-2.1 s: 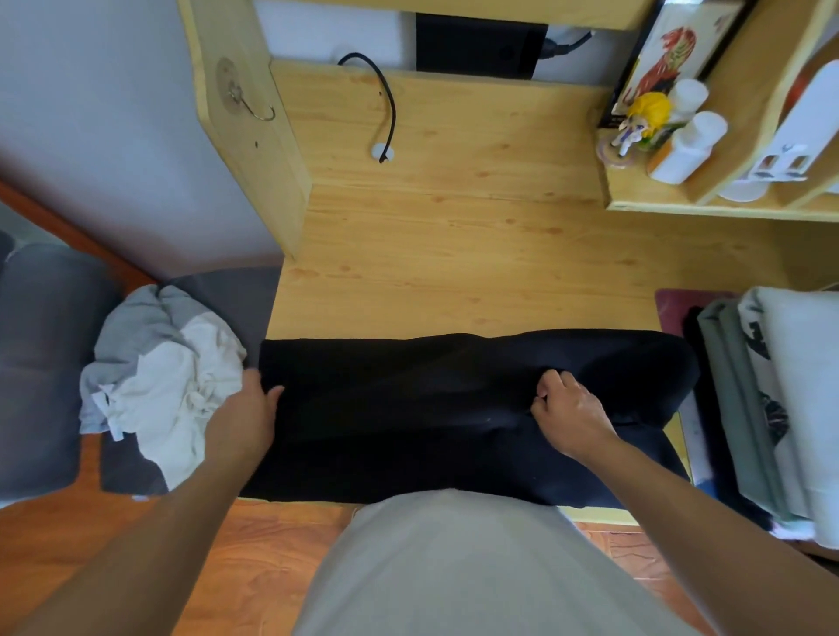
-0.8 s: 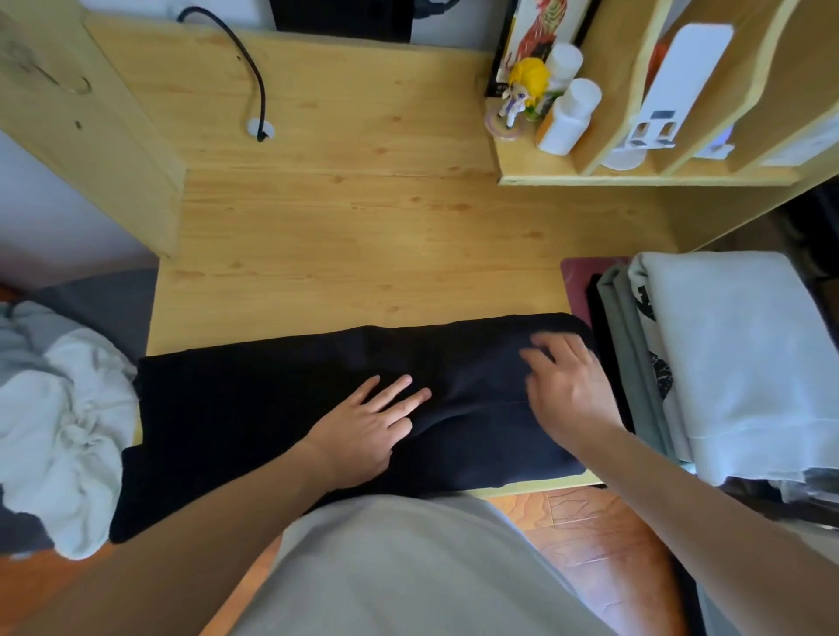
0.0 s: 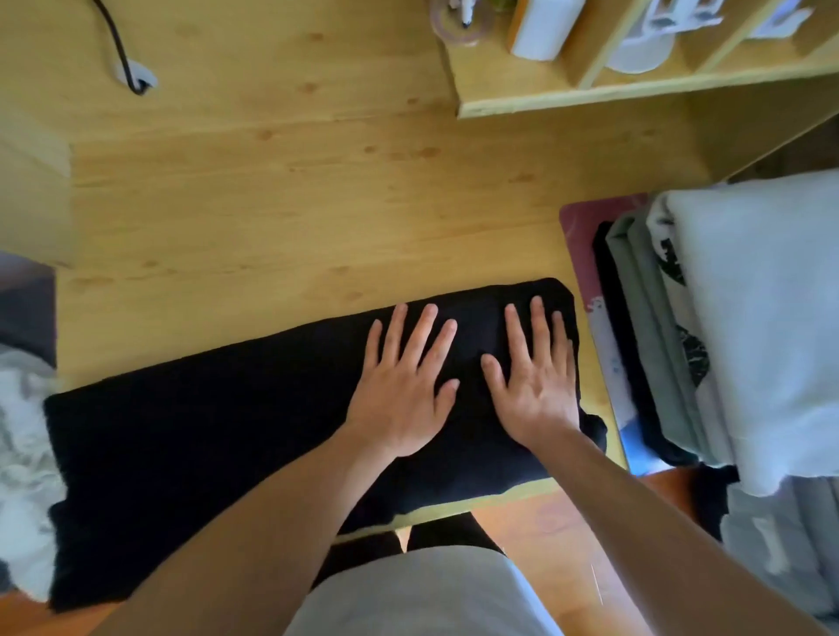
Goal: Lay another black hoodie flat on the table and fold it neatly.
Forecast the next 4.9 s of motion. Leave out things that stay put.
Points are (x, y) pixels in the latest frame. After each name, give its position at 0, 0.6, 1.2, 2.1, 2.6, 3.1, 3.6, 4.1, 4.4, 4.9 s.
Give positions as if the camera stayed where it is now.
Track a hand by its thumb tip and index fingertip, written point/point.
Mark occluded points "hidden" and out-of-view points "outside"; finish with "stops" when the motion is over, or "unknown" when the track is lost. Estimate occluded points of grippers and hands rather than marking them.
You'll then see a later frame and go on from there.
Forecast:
black hoodie: (334, 420) (377, 387) (357, 398) (258, 546) (417, 405) (420, 392) (414, 390) (401, 389) (403, 403) (404, 397)
left hand: (451, 379)/(443, 321) (159, 447)/(119, 420) (137, 429)/(129, 428) (129, 384)/(117, 315) (462, 451)/(440, 385) (304, 440)/(293, 425) (425, 355)/(391, 300) (458, 448)/(439, 393) (346, 394)/(344, 341) (349, 412)/(317, 377)
right hand: (489, 356)/(514, 310) (433, 342)/(464, 293) (373, 394)/(385, 340) (281, 349)/(276, 319) (481, 357)/(475, 354) (518, 366)/(505, 364) (522, 399)/(521, 379) (445, 325)/(470, 280) (480, 424)/(508, 401) (449, 395)/(464, 341)

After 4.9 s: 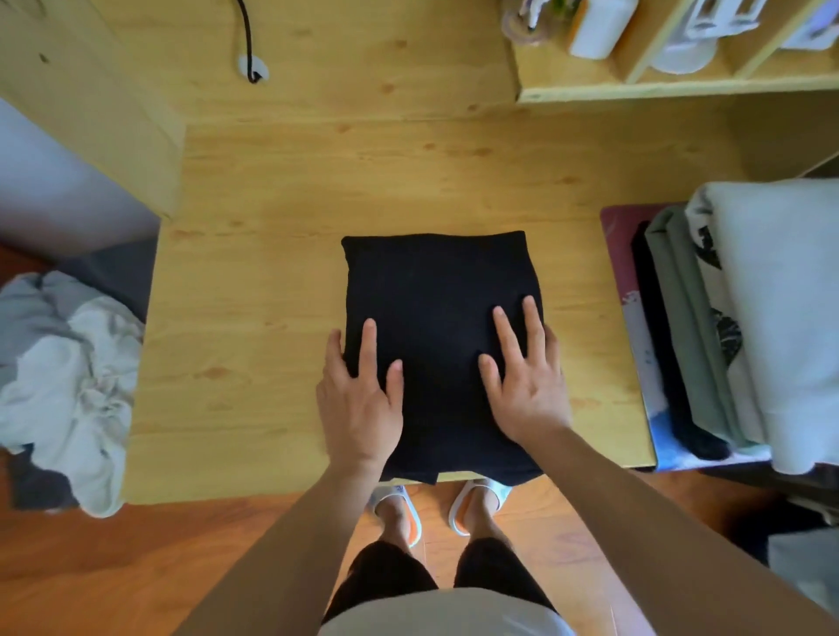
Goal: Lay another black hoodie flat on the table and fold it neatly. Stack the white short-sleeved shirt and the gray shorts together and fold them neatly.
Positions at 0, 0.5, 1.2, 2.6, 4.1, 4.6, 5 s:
black hoodie: (443, 354) (437, 362) (547, 495) outside hidden hidden hidden
left hand: (392, 362)/(367, 328) (368, 278)/(333, 266) (435, 458)/(420, 439) outside outside outside (23, 489)/(31, 480)
right hand: (485, 356)/(504, 308) (490, 365)/(508, 315) (562, 437)/(552, 433) outside (77, 544)/(101, 534) (18, 463)/(42, 465) (66, 454)/(70, 442)

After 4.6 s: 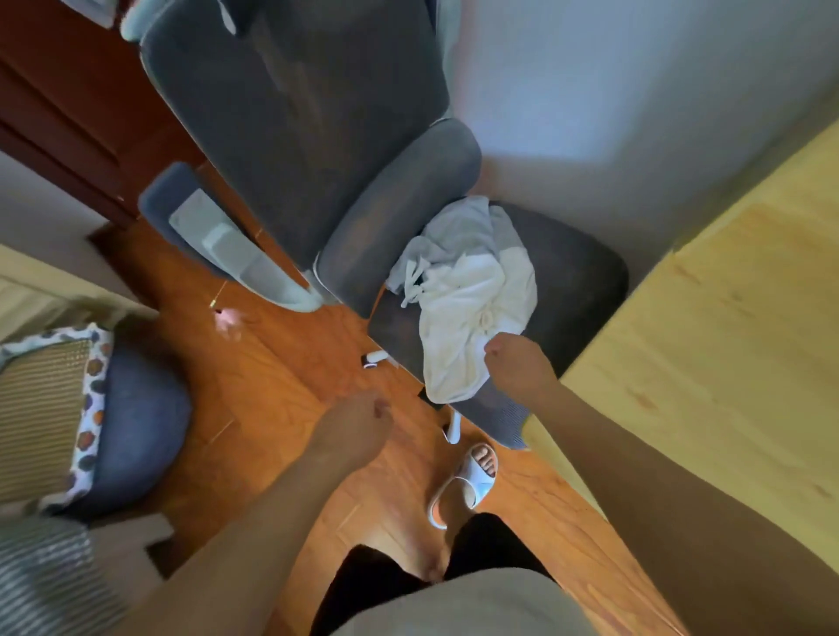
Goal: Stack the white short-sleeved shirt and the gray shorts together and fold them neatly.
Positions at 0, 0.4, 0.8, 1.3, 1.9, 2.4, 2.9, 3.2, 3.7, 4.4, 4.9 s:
white and gray hooded top: (465, 291) (465, 291) (462, 283) (423, 275) outside hidden outside outside outside hidden hidden
left hand: (384, 407)/(389, 408) (426, 347)/(425, 342) (431, 321)/(433, 319) (310, 209)/(320, 192) unknown
right hand: (498, 354)/(493, 361) (460, 347)/(456, 336) (464, 345)/(467, 340) (516, 366)/(527, 363) unknown

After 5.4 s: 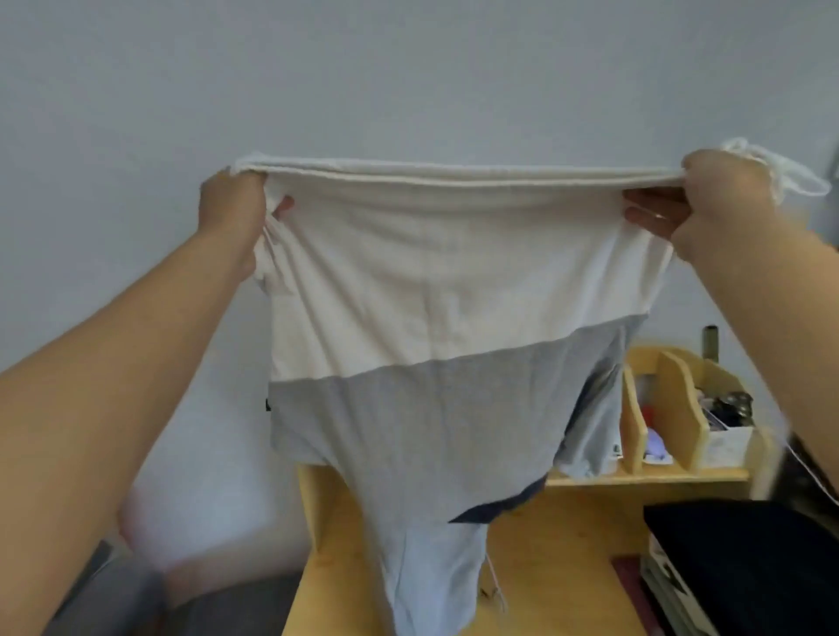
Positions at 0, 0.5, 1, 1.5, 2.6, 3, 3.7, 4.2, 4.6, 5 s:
white and gray hooded top: (446, 361) (474, 611) (468, 598) outside outside outside outside outside outside outside
left hand: (269, 178)/(280, 171) outside outside outside (332, 632)/(324, 605) (294, 580)/(299, 574) (373, 633)/(370, 611) (419, 544)/(416, 536) outside (426, 629)/(415, 603)
right hand: (679, 169)/(673, 164) (648, 631)/(649, 623) (651, 620)/(648, 596) outside (476, 542)/(487, 510) (562, 584)/(557, 556) (503, 543)/(522, 521) (553, 634)/(528, 609) (537, 627)/(536, 634) (475, 574)/(474, 562)

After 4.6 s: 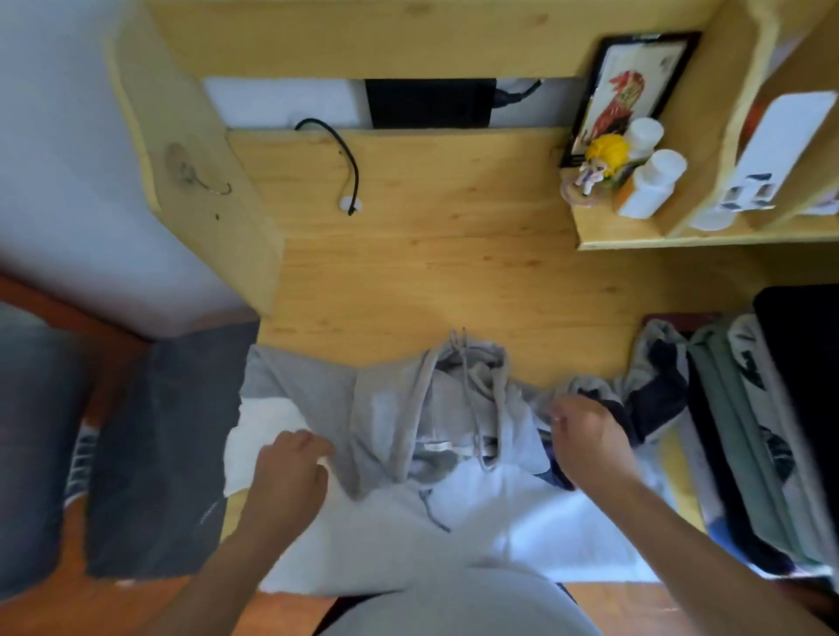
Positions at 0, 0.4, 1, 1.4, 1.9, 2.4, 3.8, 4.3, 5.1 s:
white and gray hooded top: (439, 466) (442, 471) (501, 463) (489, 461) (449, 440) (485, 472) (441, 464) (444, 460) (419, 439)
left hand: (307, 472)/(332, 461) (417, 413)/(403, 383) (412, 264)/(362, 310) (517, 243)/(515, 245) (465, 146)/(462, 170) (521, 260)/(565, 234) (402, 439)/(407, 413) (426, 420)/(436, 385) (405, 385)/(395, 353)
right hand: (561, 422)/(560, 433) (486, 364)/(484, 348) (749, 169)/(800, 197) (506, 231)/(526, 230) (481, 365)/(490, 387) (518, 328)/(561, 219) (505, 424)/(507, 420) (611, 417)/(613, 402) (608, 326)/(643, 317)

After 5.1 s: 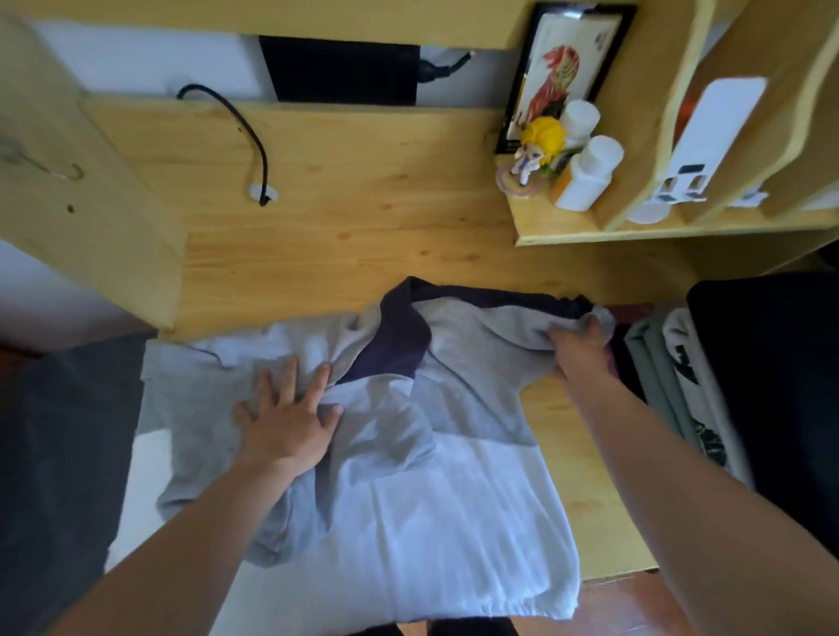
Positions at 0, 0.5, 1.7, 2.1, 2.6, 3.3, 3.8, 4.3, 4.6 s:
white and gray hooded top: (354, 459) (370, 448) (391, 449) (378, 450) (361, 431) (402, 435) (383, 434) stops
left hand: (336, 399)/(324, 363) (342, 388)/(325, 350) (278, 371)/(261, 353) (237, 379)/(237, 396) (187, 296)/(195, 294) (297, 461)/(293, 430) (223, 349)/(211, 318) (306, 374)/(311, 382) (287, 385)/(284, 385)
right hand: (550, 323)/(583, 312) (553, 324)/(565, 286) (481, 328)/(487, 302) (409, 351)/(451, 357) (405, 265)/(423, 250) (511, 387)/(527, 360) (419, 373)/(406, 363) (450, 348)/(456, 368) (438, 346)/(445, 361)

